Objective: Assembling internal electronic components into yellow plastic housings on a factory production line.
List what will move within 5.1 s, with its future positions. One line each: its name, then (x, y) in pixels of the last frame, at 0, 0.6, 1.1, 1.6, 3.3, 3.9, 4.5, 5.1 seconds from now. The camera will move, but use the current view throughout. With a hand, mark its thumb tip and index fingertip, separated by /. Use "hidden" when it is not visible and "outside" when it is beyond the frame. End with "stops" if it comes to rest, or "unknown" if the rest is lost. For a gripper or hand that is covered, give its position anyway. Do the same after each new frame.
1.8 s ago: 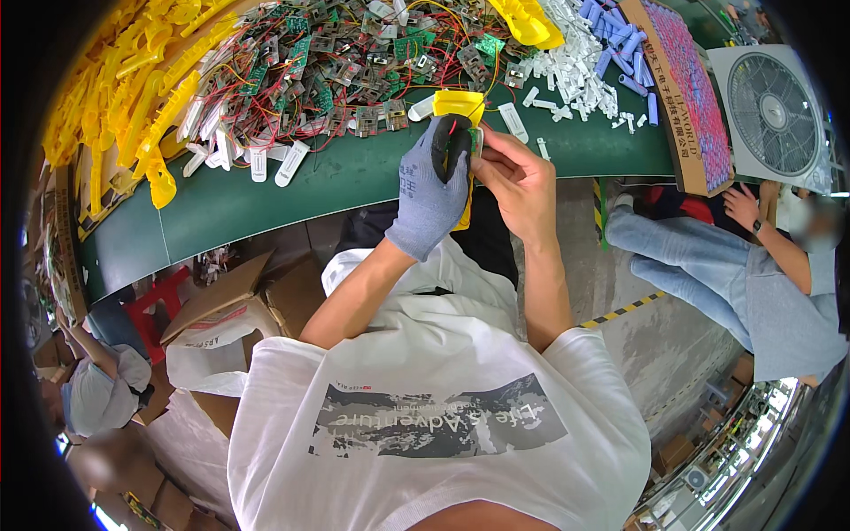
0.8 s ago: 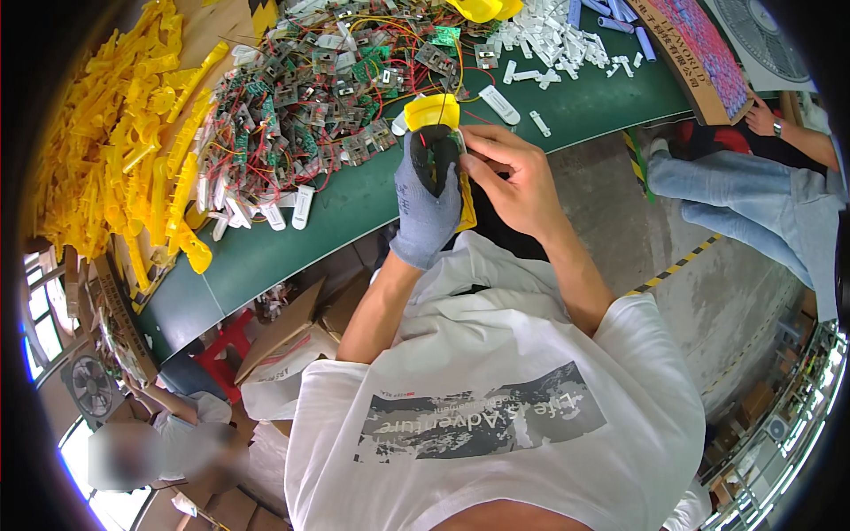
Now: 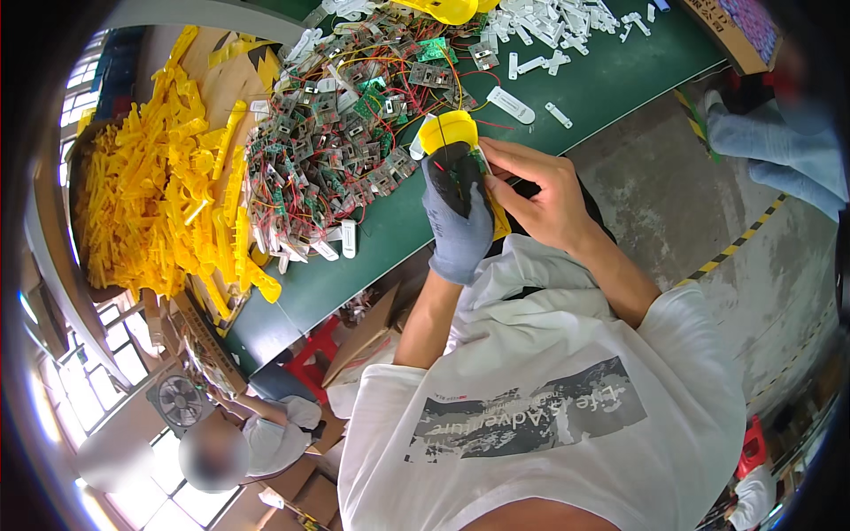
yellow plastic housing: (467, 173) (432, 160) outside outside (481, 166) (481, 162) (485, 162) (477, 165)
small white plastic clip: (559, 115) (559, 115) (559, 115) (559, 115) (559, 115) (549, 129) (538, 150) (519, 145)
left hand: (470, 171)/(462, 147) (414, 152)/(354, 128) outside outside (477, 196)/(468, 178) (474, 188)/(466, 162) (477, 189)/(468, 160) (460, 191)/(454, 171)
right hand: (495, 182)/(482, 141) (473, 191)/(460, 120) unknown

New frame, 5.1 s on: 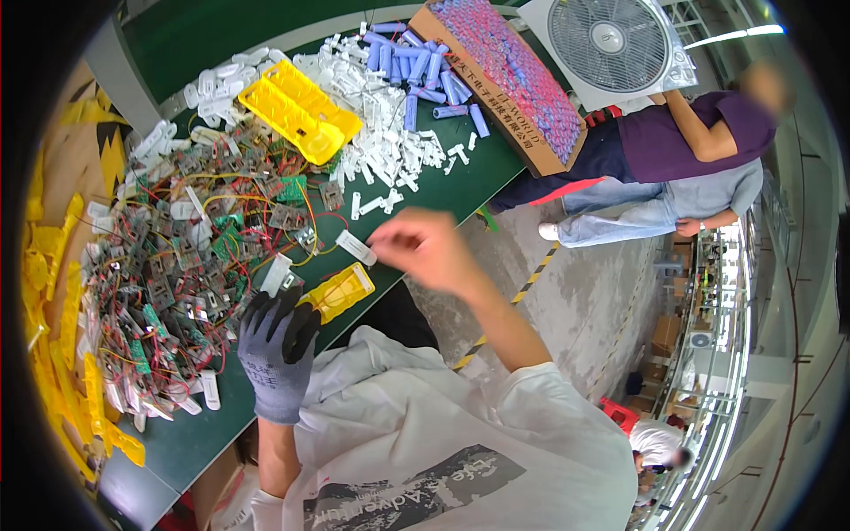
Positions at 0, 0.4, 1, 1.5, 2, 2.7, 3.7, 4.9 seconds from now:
yellow plastic housing: (325, 300) (329, 294) (335, 289) (328, 300) (326, 308) outside outside outside
purple cylindrical battery: (479, 121) (476, 124) (385, 258) (341, 297) (349, 296) outside outside outside
yellow plastic housing: hidden hidden hidden hidden hidden hidden (72, 218) (302, 370)
left hand: (309, 324)/(304, 307) (307, 324)/(306, 303) (316, 316)/(311, 296) (321, 320)/(316, 298) (313, 340)/(302, 303) (325, 355)/(315, 321) (75, 238)/(62, 211) (301, 390)/(300, 339)
right hand: (394, 232)/(389, 222) (478, 135)/(486, 132) (388, 273)/(387, 246) (361, 300)/(358, 288) (359, 305)/(353, 298) outside (304, 128)/(307, 98) (289, 205)/(290, 177)

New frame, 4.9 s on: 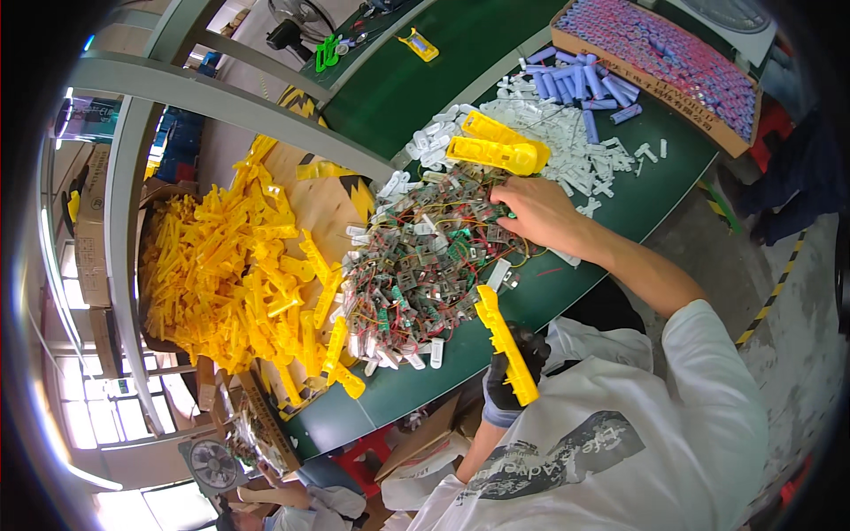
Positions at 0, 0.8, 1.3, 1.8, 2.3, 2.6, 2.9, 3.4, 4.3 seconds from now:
yellow plastic housing: (505, 345) (472, 292) (576, 278) (420, 294) (441, 323) (450, 320) (443, 314) (401, 288) (373, 271)
green circuit board with wires: (506, 212) (567, 332) (579, 324) (589, 316) (579, 330) (580, 338) (574, 333) (545, 326) (527, 328)
left hand: (498, 359)/(510, 322) (490, 316)/(492, 278) (579, 328)/(556, 283) (462, 304)/(434, 288) (456, 315)/(420, 308) (466, 318)/(431, 309) (464, 302)/(449, 280) (421, 292)/(393, 286) (399, 282)/(352, 272)
right hand: (506, 220)/(503, 198) (578, 334)/(568, 314) (585, 263)/(583, 247) (576, 237)/(564, 229) (505, 292)/(522, 290) (508, 296)/(527, 297) (503, 293)/(520, 289) (504, 322)/(509, 295) (539, 336)/(528, 313)

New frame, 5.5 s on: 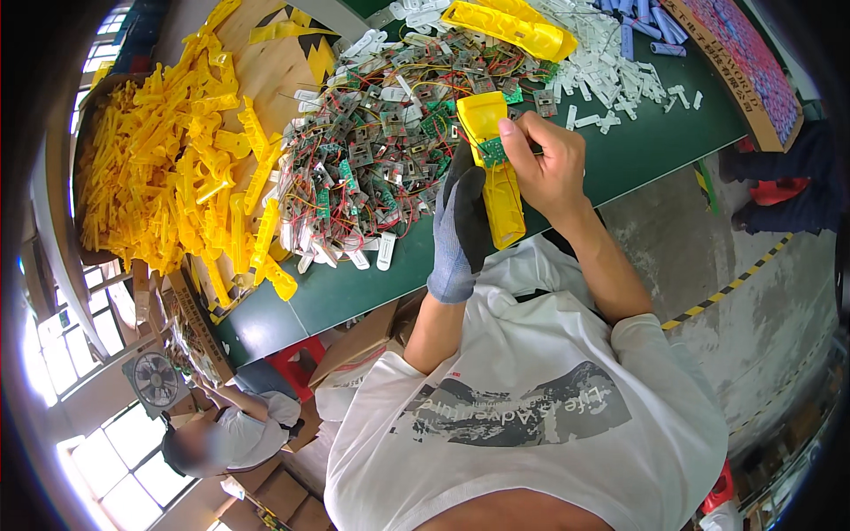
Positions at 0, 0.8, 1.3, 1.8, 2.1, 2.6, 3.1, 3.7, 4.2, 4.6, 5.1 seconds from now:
yellow plastic housing: (493, 170) (507, 173) (509, 179) (502, 175) (512, 181) (523, 188) (528, 171) (500, 166) (509, 178) (527, 204) (531, 218)
green circuit board with wires: (493, 151) (505, 154) (507, 163) (503, 164) (514, 174) (524, 173) (527, 159) (497, 149) (488, 174) hidden hidden
left hand: (475, 169)/(484, 135) (494, 173)/(494, 146) (495, 180)/(491, 150) (483, 188)/(466, 158) (495, 197)/(474, 159) (509, 193)/(499, 159) (513, 179)/(504, 156) (491, 170)/(485, 152) (496, 218)/(486, 182) (528, 233)/(533, 204) (513, 231)/(514, 210)
right hand: (501, 126)/(522, 146) (514, 135)/(535, 152) (517, 141)/(536, 160) (524, 160)/(523, 167) (526, 159)/(531, 170) (537, 171)/(543, 179) (541, 158)/(546, 168) (523, 170)/(529, 153) (544, 213)/(543, 164) (551, 235)/(547, 184) (557, 242)/(548, 195)

